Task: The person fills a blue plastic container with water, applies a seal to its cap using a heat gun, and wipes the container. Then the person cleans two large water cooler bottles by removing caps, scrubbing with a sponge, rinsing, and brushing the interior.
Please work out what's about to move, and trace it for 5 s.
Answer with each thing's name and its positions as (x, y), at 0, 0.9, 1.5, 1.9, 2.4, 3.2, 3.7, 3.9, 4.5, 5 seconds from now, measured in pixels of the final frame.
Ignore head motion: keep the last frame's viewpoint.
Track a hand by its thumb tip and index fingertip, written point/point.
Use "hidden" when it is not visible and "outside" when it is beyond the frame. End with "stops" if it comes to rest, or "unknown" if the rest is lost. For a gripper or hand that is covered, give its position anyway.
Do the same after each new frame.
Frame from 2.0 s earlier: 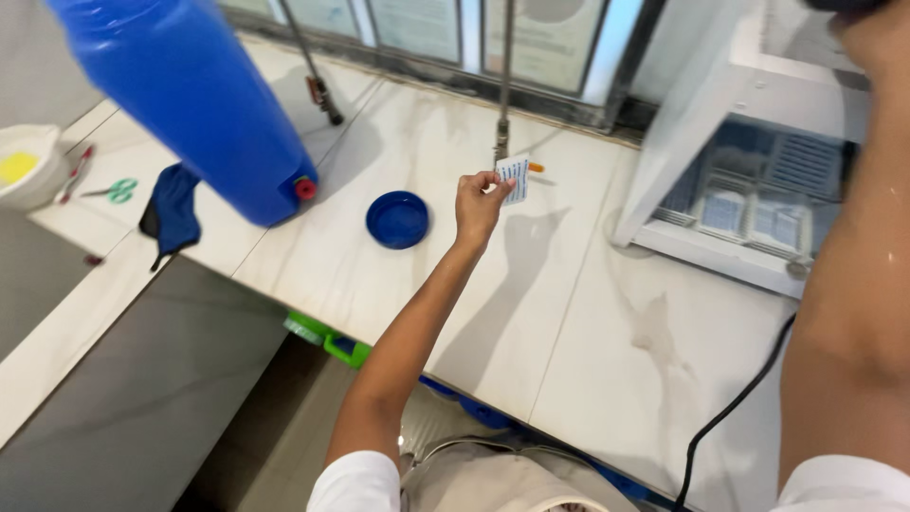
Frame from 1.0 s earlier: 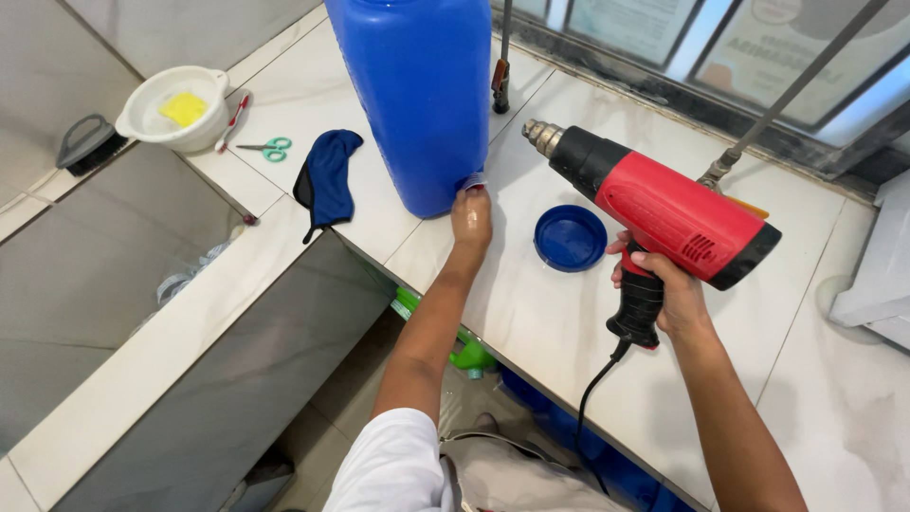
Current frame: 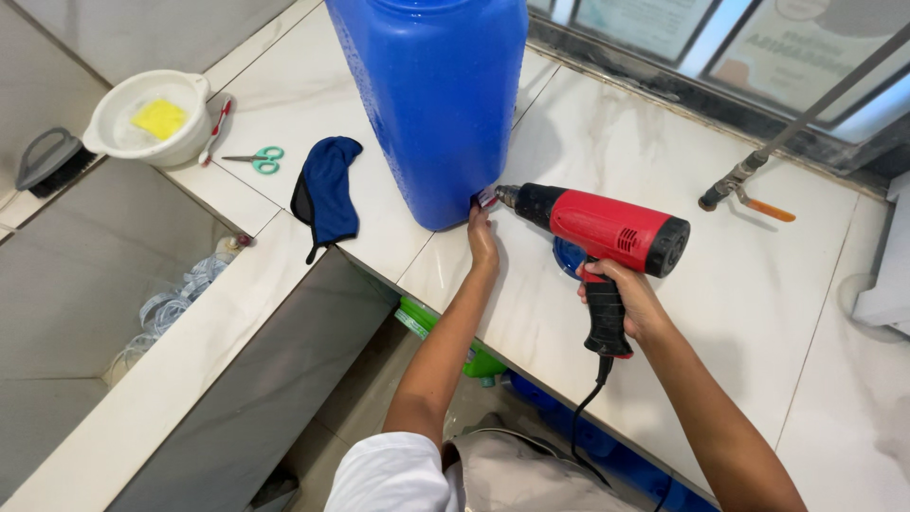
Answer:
red and black heat gun: (597, 228) (585, 221) (818, 240) outside outside outside outside outside outside outside
small printed shrink seal: hidden hidden hidden hidden hidden (695, 151) outside outside outside outside
left hand: (483, 200)/(481, 185) (475, 196)/(475, 183) (564, 220)/(568, 212) outside outside (639, 158)/(636, 154) outside outside outside outside
right hand: (589, 266)/(583, 268) (582, 256)/(579, 259) (773, 299)/(759, 276) outside outside outside outside outside outside outside

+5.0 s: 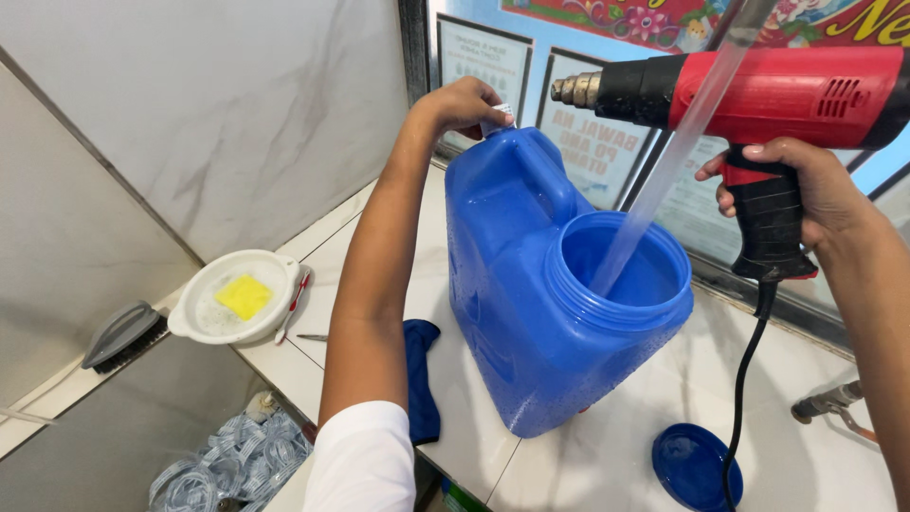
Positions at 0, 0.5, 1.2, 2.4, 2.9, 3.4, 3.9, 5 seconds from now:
red and black heat gun: (746, 97) (724, 80) (722, 84) (677, 76) (835, 161) outside outside outside
round blue cap: (697, 466) (697, 466) (697, 466) (697, 466) (697, 466) (677, 471) (650, 425) outside
left hand: (513, 121)/(501, 108) (517, 113)/(492, 102) (503, 113)/(497, 92) (452, 81)/(453, 100) (424, 218)/(416, 178) (745, 476)/(724, 455) (694, 450)/(692, 442) outside
right hand: (752, 153)/(716, 164) (729, 144)/(713, 147) (730, 145)/(709, 150) (698, 133)/(683, 137) (845, 240)/(800, 218) outside outside outside

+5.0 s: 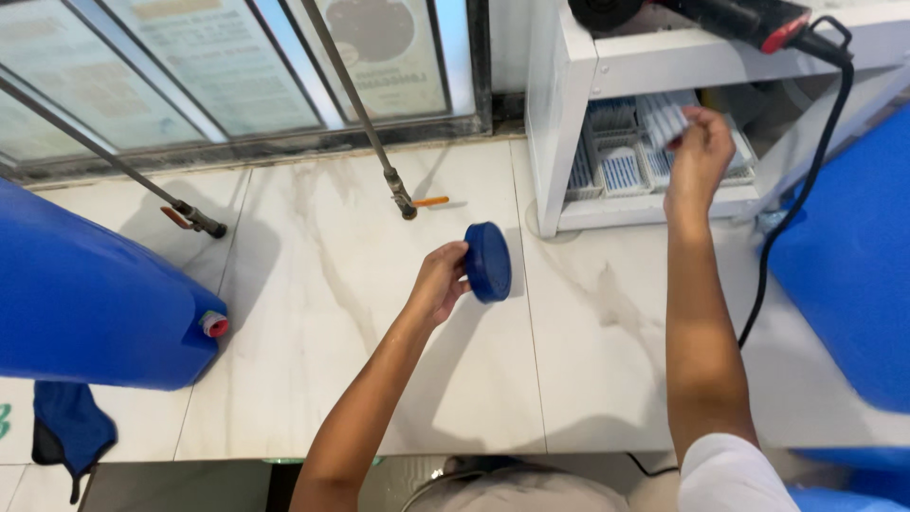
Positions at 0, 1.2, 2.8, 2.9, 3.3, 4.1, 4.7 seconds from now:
red and black heat gun: (668, 11) (668, 11) (668, 11) outside outside (554, 287) (556, 305)
large printed shrink band: (663, 118) (469, 253) (462, 227) (454, 215) (428, 202) (375, 185) (366, 197)
round blue cap: (488, 262) (465, 272) (472, 228) (465, 215) (420, 205) (373, 193) (376, 187)
left hand: (463, 244)/(477, 250) (440, 241)/(451, 242) (451, 215)/(462, 218) (439, 203)/(452, 206) (417, 188)/(427, 189) (357, 174)/(366, 167) (325, 181)/(342, 177)
right hand: (692, 121)/(682, 108) (514, 288)/(499, 262) (665, 46)/outside outside outside (534, 334)/(531, 317) (539, 355)/(532, 340)

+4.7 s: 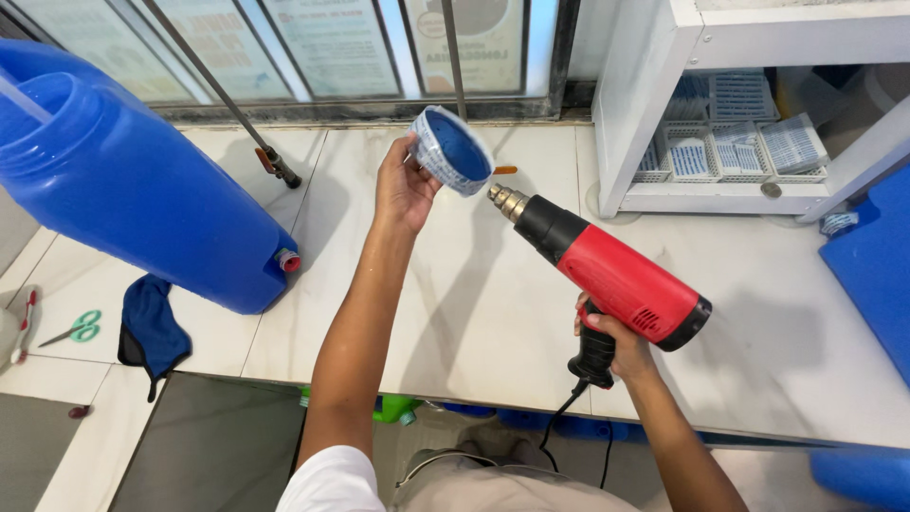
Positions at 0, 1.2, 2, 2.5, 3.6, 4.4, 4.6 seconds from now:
red and black heat gun: (611, 274) (590, 253) (669, 224) (630, 261) (614, 266) hidden hidden
large printed shrink band: (444, 156) (427, 164) (467, 172) (415, 175) (404, 205) (375, 225) (378, 243)
round blue cap: (455, 148) (427, 167) (467, 172) (412, 175) (417, 196) (369, 221) (376, 236)
left hand: (411, 137)/(425, 136) (393, 159)/(418, 157) (415, 166)/(428, 161) (401, 177)/(421, 168) (436, 202)/(446, 202) (340, 226)/(350, 241) (345, 235)/(344, 246)
right hand: (590, 319)/(584, 306) (573, 307)/(569, 290) (642, 281)/(627, 267) (619, 311)/(595, 298) (610, 317)/(592, 300) (683, 134)/(687, 110) (692, 86)/(692, 62)

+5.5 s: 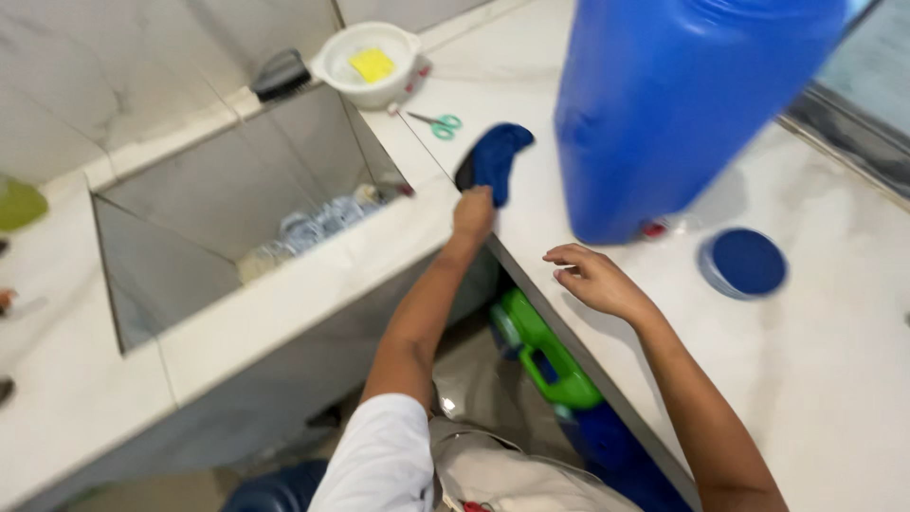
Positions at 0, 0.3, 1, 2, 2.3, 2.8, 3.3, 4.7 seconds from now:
blue and black cloth: (492, 162) (426, 108) (254, 113) (375, 161) (524, 241) outside (688, 436) (746, 184)
left hand: (494, 187)/(493, 181) (434, 101)/(433, 98) (313, 155)/(332, 156) (404, 210)/(395, 189) (519, 253)/(536, 239) outside (696, 373)/(669, 392) (600, 164)/(591, 104)
right hand: (560, 270)/(550, 249) (446, 150)/(482, 99) (284, 137)/(283, 116) (391, 151)/(394, 167) (564, 232)/(565, 240) outside (704, 458)/(693, 453) (775, 184)/(758, 164)

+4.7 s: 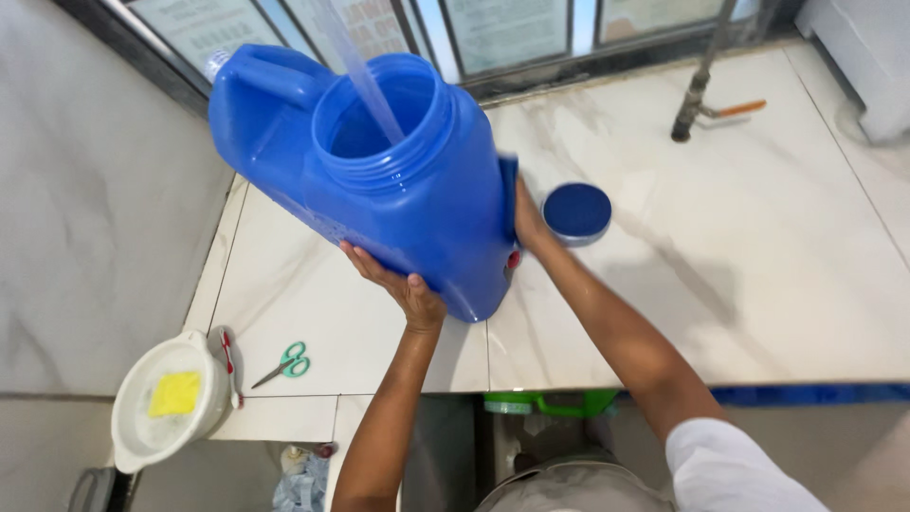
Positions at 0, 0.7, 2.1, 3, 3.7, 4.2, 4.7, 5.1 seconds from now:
blue and black cloth: (508, 196) (277, 66) (389, 211) (325, 137) (330, 250) (267, 79) (262, 71) (247, 145)
left hand: (411, 276)/(353, 248) (399, 290)/(343, 265) (390, 286)/(372, 224) (321, 116)/(328, 91) (315, 224)/(310, 216) (264, 44)/(247, 20) (258, 41)/(244, 20) (247, 136)/(224, 119)
right hand: (515, 159)/(490, 153) (282, 89)/(254, 47) (420, 294)/(383, 222) (516, 171)/(525, 122) (516, 173)/(529, 125) (511, 177)/(520, 128) (508, 176)/(520, 127) (503, 179)/(515, 130)

